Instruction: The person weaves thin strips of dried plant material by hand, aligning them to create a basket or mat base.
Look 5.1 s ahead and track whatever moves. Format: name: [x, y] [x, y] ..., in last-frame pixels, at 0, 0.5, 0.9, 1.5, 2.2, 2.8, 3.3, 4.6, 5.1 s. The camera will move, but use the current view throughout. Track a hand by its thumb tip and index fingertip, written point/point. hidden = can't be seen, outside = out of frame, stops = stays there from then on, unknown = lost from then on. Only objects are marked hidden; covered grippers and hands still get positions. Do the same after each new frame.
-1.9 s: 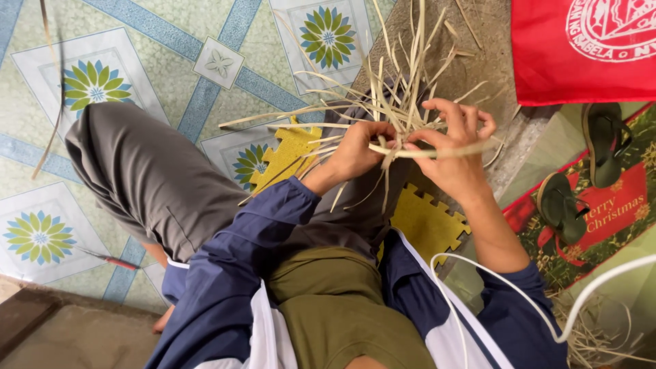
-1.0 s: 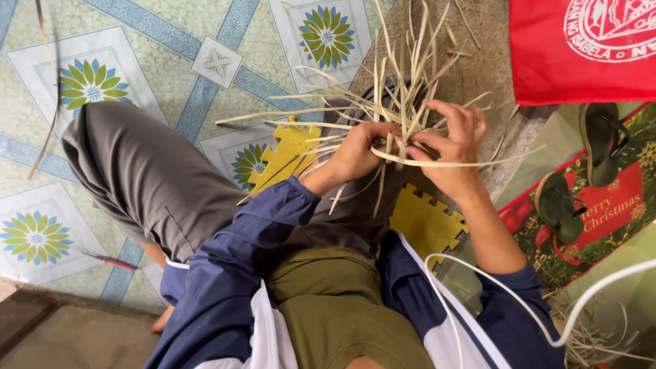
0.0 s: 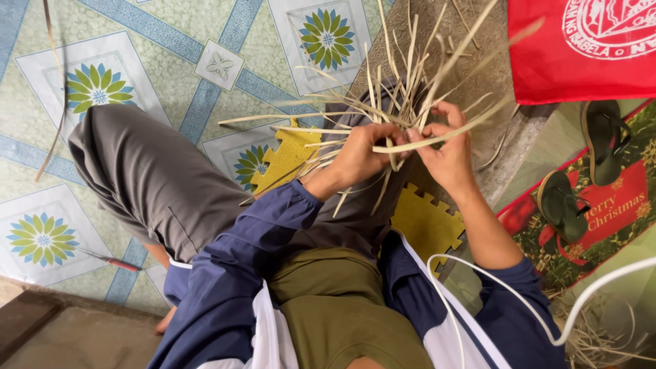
left hand: [409, 156]/[406, 146] [404, 155]/[405, 146] [402, 142]/[402, 137] [395, 146]/[392, 142] [392, 154]/[388, 148] [403, 149]/[394, 140] [398, 153]/[396, 142] [401, 147]/[403, 136] [396, 143]/[393, 132]
right hand: [410, 132]/[424, 141] [395, 150]/[394, 147] [411, 137]/[410, 132] [400, 131]/[409, 127] [393, 163]/[398, 161] [400, 165]/[403, 154] [407, 141]/[417, 146] [404, 148]/[417, 140] [394, 156]/[398, 160]

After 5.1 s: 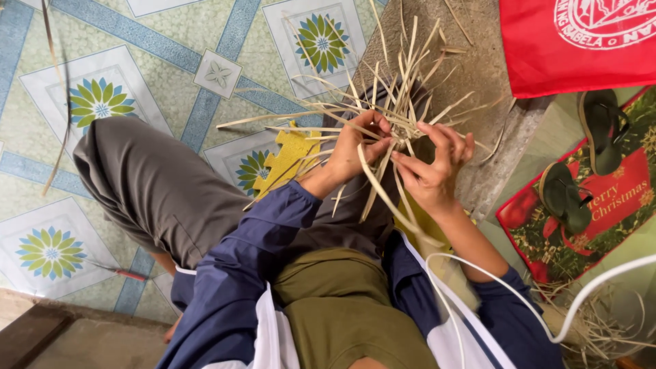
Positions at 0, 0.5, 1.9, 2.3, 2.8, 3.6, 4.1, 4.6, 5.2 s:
left hand: [393, 141]/[390, 130] [397, 150]/[391, 130] [392, 137]/[388, 136] [395, 140]/[389, 138] [392, 144]/[386, 142] [400, 146]/[399, 130] [399, 143]/[399, 133] [400, 139]/[404, 133] [400, 138]/[396, 127]
right hand: [392, 154]/[396, 158] [404, 151]/[403, 140] [395, 123]/[397, 118] [386, 133]/[396, 137] [389, 159]/[395, 157] [407, 130]/[406, 125] [405, 138]/[410, 132] [406, 138]/[408, 129] [400, 149]/[398, 149]

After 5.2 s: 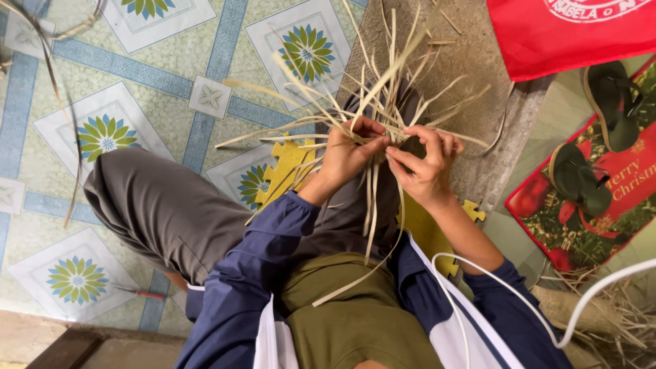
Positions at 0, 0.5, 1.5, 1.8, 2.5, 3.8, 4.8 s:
partly woven basket of dried strips: [393, 131] [398, 133] [409, 126] [406, 120] [392, 117] [386, 144] [404, 146]
left hand: [390, 140]/[386, 129] [396, 145]/[384, 133] [415, 122]/[402, 106] [358, 74]/[349, 68] [412, 148]/[398, 129] [394, 171]/[396, 168] [390, 164]/[398, 154]
right hand: [390, 152]/[388, 152] [395, 154]/[420, 157] [405, 154]/[397, 160] [406, 155]/[396, 168] [357, 169]/[351, 162] [460, 186]/[469, 176] [406, 172]/[405, 169]

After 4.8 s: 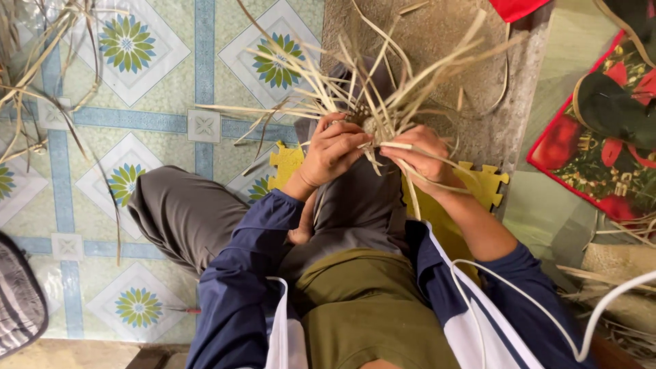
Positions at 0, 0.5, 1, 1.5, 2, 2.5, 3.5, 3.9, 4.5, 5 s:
partly woven basket of dried strips: [375, 125] [367, 124] [363, 112] [356, 106] [359, 103] [365, 100] [365, 111] [360, 120] [364, 120] [369, 120]
left hand: [366, 147]/[371, 135] [364, 141]/[364, 132] [365, 135]/[358, 126] [349, 117]/[347, 113] [358, 109]/[353, 105] [359, 109]/[357, 109] [371, 108]/[366, 103] [392, 77]/[393, 40] [360, 141]/[368, 122] [369, 143]/[374, 138]
right hand: [384, 151]/[382, 148] [370, 139]/[373, 132] [369, 129]/[366, 126] [363, 118]/[363, 108] [363, 114]/[362, 108] [373, 116]/[373, 116] [359, 137]/[358, 135] [379, 141]/[362, 144] [367, 158]/[362, 154] [424, 227]/[413, 215]

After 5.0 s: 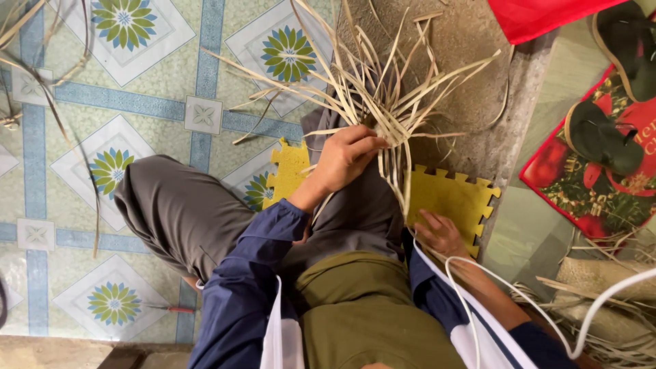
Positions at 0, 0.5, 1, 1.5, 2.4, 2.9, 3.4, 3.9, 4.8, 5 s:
partly woven basket of dried strips: [383, 127] [381, 128] [384, 132] [387, 133] [387, 130] [379, 133] [382, 135] [389, 144] [388, 143] [383, 142]
left hand: [381, 150]/[387, 146] [374, 154]/[379, 140] [369, 144]/[377, 133] [375, 145]/[380, 129] [384, 133]/[378, 133] [378, 156]/[363, 148] [379, 150]/[361, 149] [380, 166]/[383, 153] [382, 154]/[373, 153] [376, 156]/[370, 142]
right hand: [420, 235]/[410, 223] [462, 182]/[506, 167] [384, 170]/[388, 160] [409, 147]/[409, 139] [402, 146]/[397, 123] [391, 151]/[387, 148] [395, 152]/[400, 153] [397, 162]/[402, 156] [399, 161]/[400, 147] [400, 157]/[399, 147]

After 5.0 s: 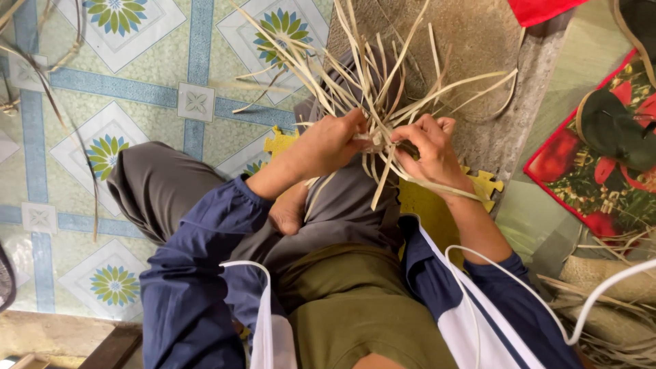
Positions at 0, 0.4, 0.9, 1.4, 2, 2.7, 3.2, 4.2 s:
left hand: [367, 145]/[362, 131] [361, 150]/[356, 149] [361, 162]/[353, 147] [389, 128]/[381, 127] [367, 113]/[350, 109] [358, 157]/[357, 152] [343, 169]/[341, 164] [386, 205]/[384, 209]
right hand: [394, 147]/[392, 137] [397, 152]/[394, 152] [397, 152]/[392, 156] [394, 155]/[392, 156] [390, 156]/[376, 153] [398, 148]/[394, 137] [394, 149]/[385, 145] [394, 152]/[383, 149]

